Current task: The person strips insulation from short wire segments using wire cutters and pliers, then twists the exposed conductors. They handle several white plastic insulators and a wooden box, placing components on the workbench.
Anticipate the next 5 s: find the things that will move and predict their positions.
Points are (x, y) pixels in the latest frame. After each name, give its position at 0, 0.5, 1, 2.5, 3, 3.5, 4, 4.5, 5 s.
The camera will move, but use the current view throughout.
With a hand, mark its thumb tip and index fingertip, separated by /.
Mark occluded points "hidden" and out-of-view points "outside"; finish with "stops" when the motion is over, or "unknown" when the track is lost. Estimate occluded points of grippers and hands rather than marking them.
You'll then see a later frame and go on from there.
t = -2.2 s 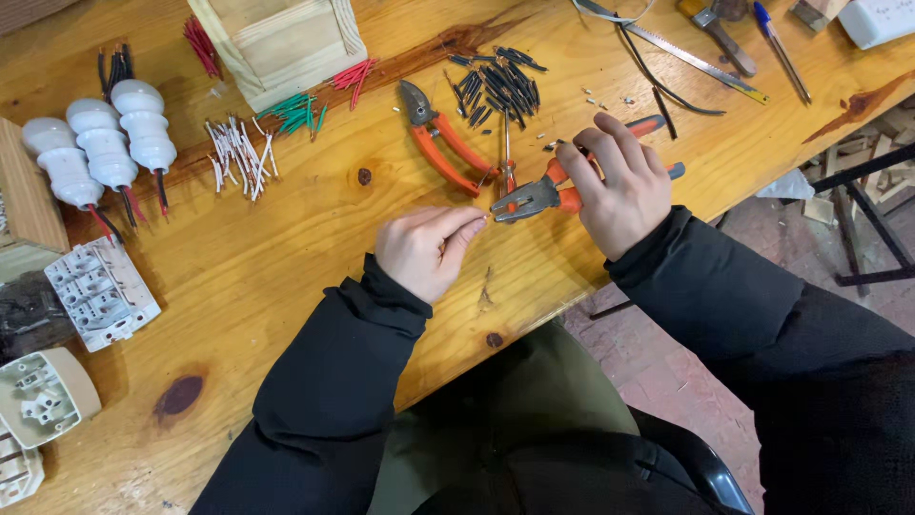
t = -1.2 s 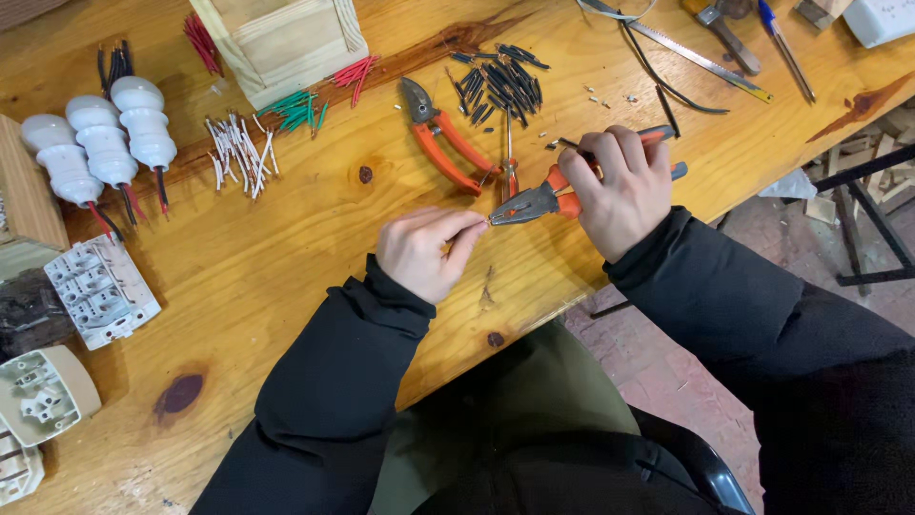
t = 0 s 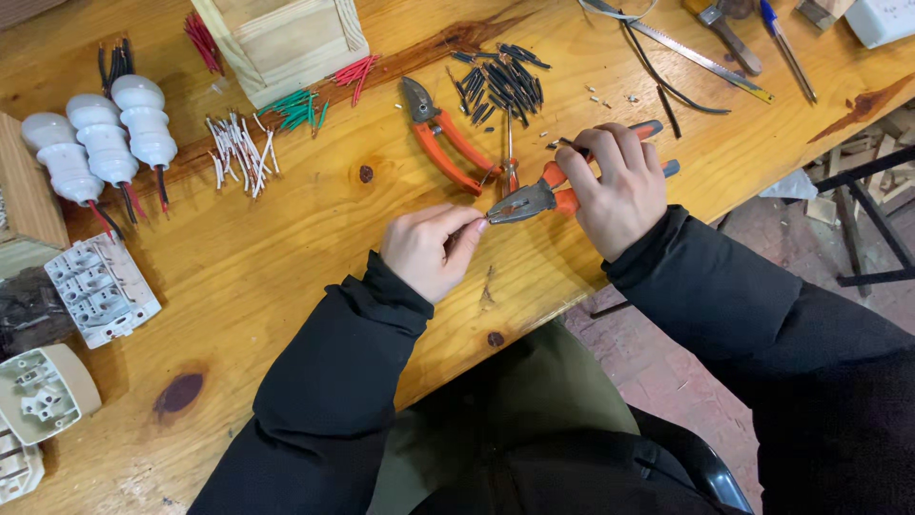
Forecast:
right hand: (583, 153)/(564, 156) (582, 159)/(566, 163) (568, 155)/(572, 158) (581, 162)/(572, 160) (573, 166)/(571, 163) (572, 153)/(574, 159) (576, 151)/(569, 160) (581, 153)/(571, 158) (568, 173)/(565, 168)

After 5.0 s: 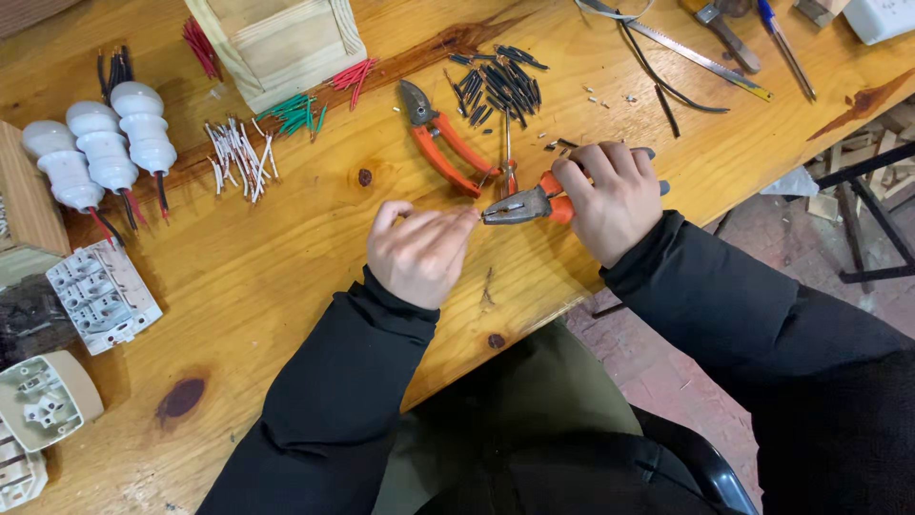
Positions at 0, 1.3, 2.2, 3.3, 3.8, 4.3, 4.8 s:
orange and grey combination pliers: (558, 197) (595, 124) stops
short white and black twisted wire: hidden (473, 208) (486, 224) (473, 204) (454, 195) (446, 195) (479, 172)
left hand: (466, 219)/(482, 212) (466, 211)/(480, 209) (483, 226)/(480, 221) (452, 192)/(457, 184) (460, 198)/(464, 191) (472, 211)/(468, 196) (490, 221)/(479, 193)
right hand: (564, 175)/(562, 170) (584, 142)/(615, 116) (493, 217)/(489, 218) (491, 220)/(485, 210) (497, 218)/(492, 212) (487, 222)/(487, 217) (525, 194)/(526, 190)

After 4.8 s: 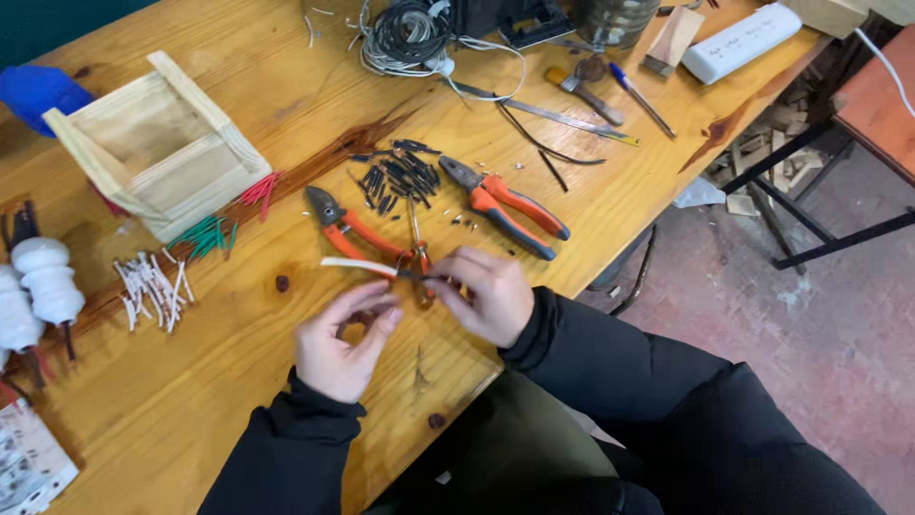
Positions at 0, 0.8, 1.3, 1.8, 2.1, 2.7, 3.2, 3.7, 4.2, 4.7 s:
short white and black twisted wire: (380, 267) (477, 151) stops
orange-handled wire cutters: (350, 235) (350, 235) (350, 235) (375, 255) (411, 271) (432, 264) (436, 239) stops
small orange-handled screwdriver: (417, 248) (417, 248) (417, 248) (460, 247) (466, 246) (464, 244) (463, 230) stops
left hand: (403, 309)/(387, 284) (382, 302)/(382, 300) (409, 317)/(384, 269) (415, 323)/(406, 299) (438, 340)/(441, 322) (431, 333)/(429, 318) (391, 319)/(386, 309) (291, 447)/(275, 441) (229, 355)/(207, 343) (120, 337)/(114, 334)
right hand: (428, 279)/(429, 275) (506, 170)/(513, 173) (420, 300)/(416, 262) (467, 292)/(461, 264) (481, 284)/(469, 260) (442, 323)/(443, 295) (431, 336)/(439, 310) (359, 408)/(358, 388) (320, 393)/(312, 373) (137, 317)/(113, 273)

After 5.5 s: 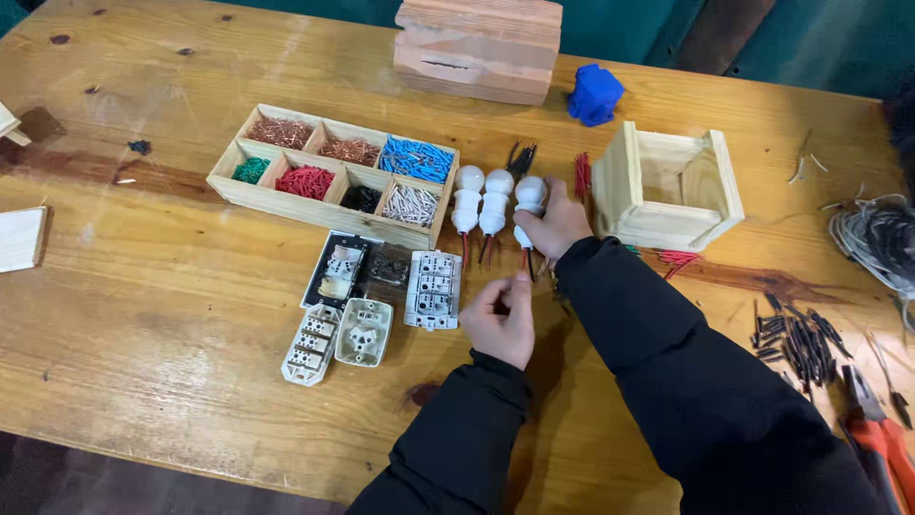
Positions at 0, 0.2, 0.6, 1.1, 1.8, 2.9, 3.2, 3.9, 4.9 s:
white light bulb: (530, 192) (548, 201) (720, 346) (779, 373) (779, 365) (703, 383) (708, 388) (703, 374) (701, 370)
white lamp socket with red and black leads: (526, 227) (550, 247) (678, 393) (737, 410) (729, 366) (643, 348) stops
left hand: (524, 274)/(528, 288) (517, 272)/(528, 287) (551, 291)/(555, 300) (728, 384)/(705, 413) (651, 348)/(704, 361) (642, 329)/(653, 342) stops
right hand: (518, 211)/(549, 180) (544, 234)/(568, 192) (678, 395)/(689, 303) (747, 409)/(752, 332) (773, 379)/(743, 348) (689, 405)/(696, 360) (688, 410)/(704, 363) (720, 391)/(696, 352) (702, 397)/(701, 344)

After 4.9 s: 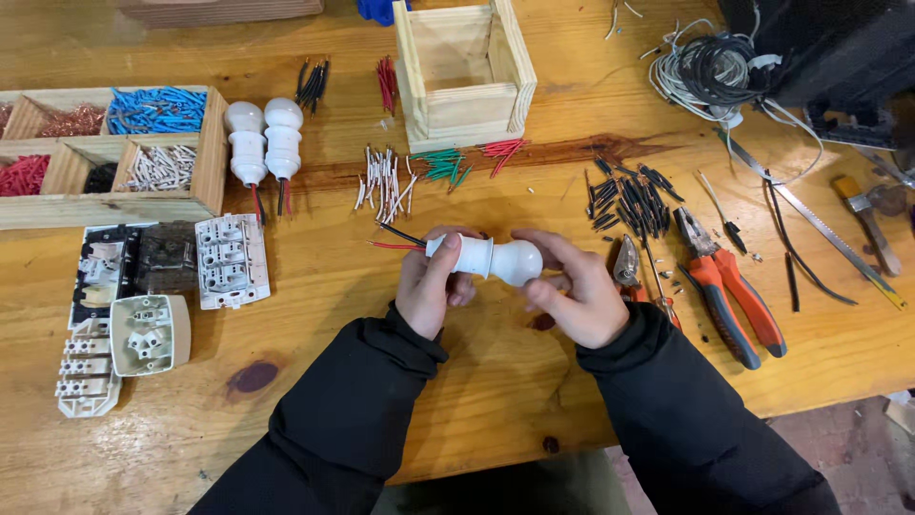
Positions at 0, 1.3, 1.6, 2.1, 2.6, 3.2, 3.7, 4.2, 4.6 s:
white light bulb: (518, 262) (520, 261) (523, 268) (533, 257) (539, 262) (535, 268) (538, 268) stops
left hand: (455, 236)/(477, 241) (452, 238)/(474, 239) (453, 239)/(479, 239) (445, 233)/(471, 241) (435, 233)/(457, 236) (442, 238)/(464, 239) stops
right hand: (523, 290)/(522, 235) (519, 287)/(521, 236) (522, 288)/(530, 226) (529, 283)/(533, 231) (524, 290)/(548, 245) (520, 292)/(552, 257) (524, 295)/(550, 253) (527, 291)/(550, 243) (521, 288)/(548, 242)

